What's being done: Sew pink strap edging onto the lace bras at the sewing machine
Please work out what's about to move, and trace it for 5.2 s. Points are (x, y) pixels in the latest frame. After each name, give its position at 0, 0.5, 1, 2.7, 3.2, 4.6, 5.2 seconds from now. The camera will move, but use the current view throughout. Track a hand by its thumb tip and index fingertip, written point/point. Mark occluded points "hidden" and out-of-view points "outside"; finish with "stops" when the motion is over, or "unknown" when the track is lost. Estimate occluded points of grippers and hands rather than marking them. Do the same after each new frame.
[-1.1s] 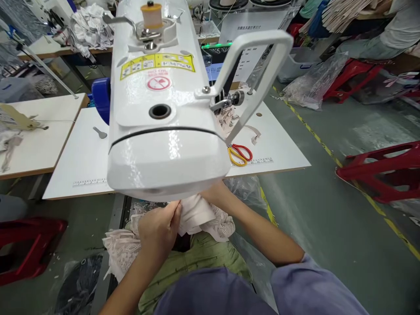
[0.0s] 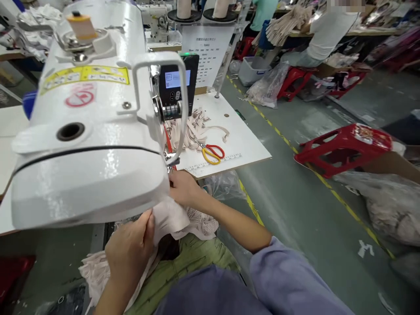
pale pink lace bra with straps: (172, 219) (173, 217) (179, 214) (202, 282) (176, 242) (186, 289) (183, 296)
left hand: (151, 217)/(150, 209) (155, 219)/(155, 212) (166, 219)/(166, 212) outside unknown
right hand: (158, 184)/(161, 185) (161, 183)/(161, 184) (164, 181)/(165, 181) (205, 242)/(191, 234) (212, 241)/(208, 238) (182, 241)/(184, 236) (183, 235)/(181, 245)

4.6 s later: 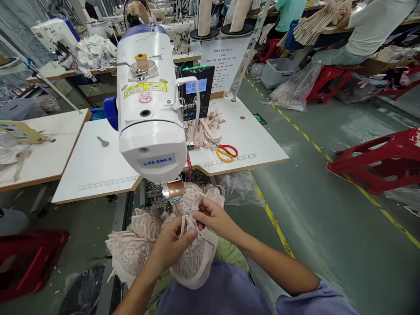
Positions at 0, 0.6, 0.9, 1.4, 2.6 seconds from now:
left hand: (195, 228)/(194, 226) (194, 226)/(191, 238) (195, 226)/(189, 238) (195, 225)/(192, 238) (188, 228)/(180, 244)
right hand: (193, 213)/(195, 212) (194, 212)/(192, 222) (192, 213)/(188, 214) (202, 202)/(199, 205) (200, 204)/(191, 211)

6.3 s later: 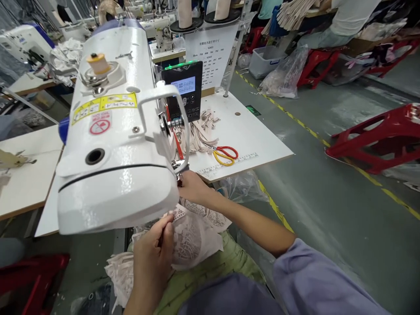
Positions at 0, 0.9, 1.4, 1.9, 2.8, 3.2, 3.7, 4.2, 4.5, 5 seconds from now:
pale pink lace bra with straps: (190, 238) (192, 232) (193, 227) (193, 226) (195, 224) (187, 229) (183, 234) (182, 232) (182, 233) (206, 263)
left hand: (168, 225)/(172, 216) (174, 232)/(177, 222) (183, 231)/(175, 213) (183, 227)/(177, 208) (184, 228)/(177, 208) (167, 229)/(156, 214) (162, 223)/(163, 218) (165, 229)/(162, 227) (165, 230)/(164, 228) (185, 249)/(188, 241)
right hand: (170, 187)/(170, 186) (172, 187)/(172, 185) (173, 187)/(173, 189) (173, 184)/(169, 184) (174, 185)/(172, 186) (180, 191)/(179, 187) (180, 210)/(184, 206) (180, 210)/(183, 204) (176, 209)/(181, 200) (195, 244)/(195, 241)

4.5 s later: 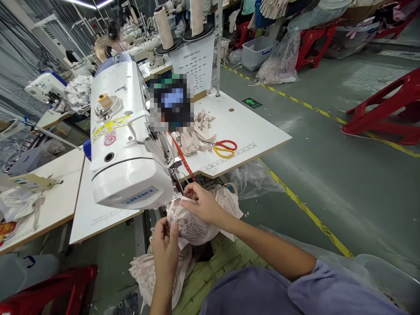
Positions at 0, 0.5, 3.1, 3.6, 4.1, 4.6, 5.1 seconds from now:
pale pink lace bra with straps: (190, 223) (212, 246) hidden hidden (178, 245) (182, 256) (184, 248)
left hand: (175, 222)/(174, 222) (193, 235)/(196, 229) unknown
right hand: (182, 203)/(186, 195) (200, 229)/(201, 228) unknown

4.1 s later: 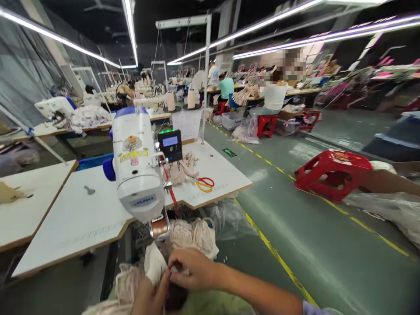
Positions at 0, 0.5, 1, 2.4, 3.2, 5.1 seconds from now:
pale pink lace bra with straps: (157, 265) (159, 277) (162, 271) (165, 264) (168, 262) (160, 240)
right hand: (172, 283)/(169, 271) (181, 266)/(177, 268) (178, 265)/(177, 267) (187, 266)/(183, 268) (186, 267)/(183, 263) (167, 226)/(171, 229)

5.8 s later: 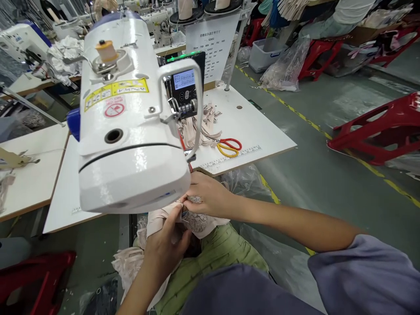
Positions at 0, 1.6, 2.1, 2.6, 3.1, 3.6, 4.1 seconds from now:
pale pink lace bra with straps: (177, 219) (183, 223) (181, 219) (179, 219) (184, 226) (204, 245) (205, 247)
left hand: (184, 230)/(180, 204) (185, 222)/(174, 201) (185, 222)/(175, 200) (181, 223)/(172, 201) (201, 239)/(177, 217) unknown

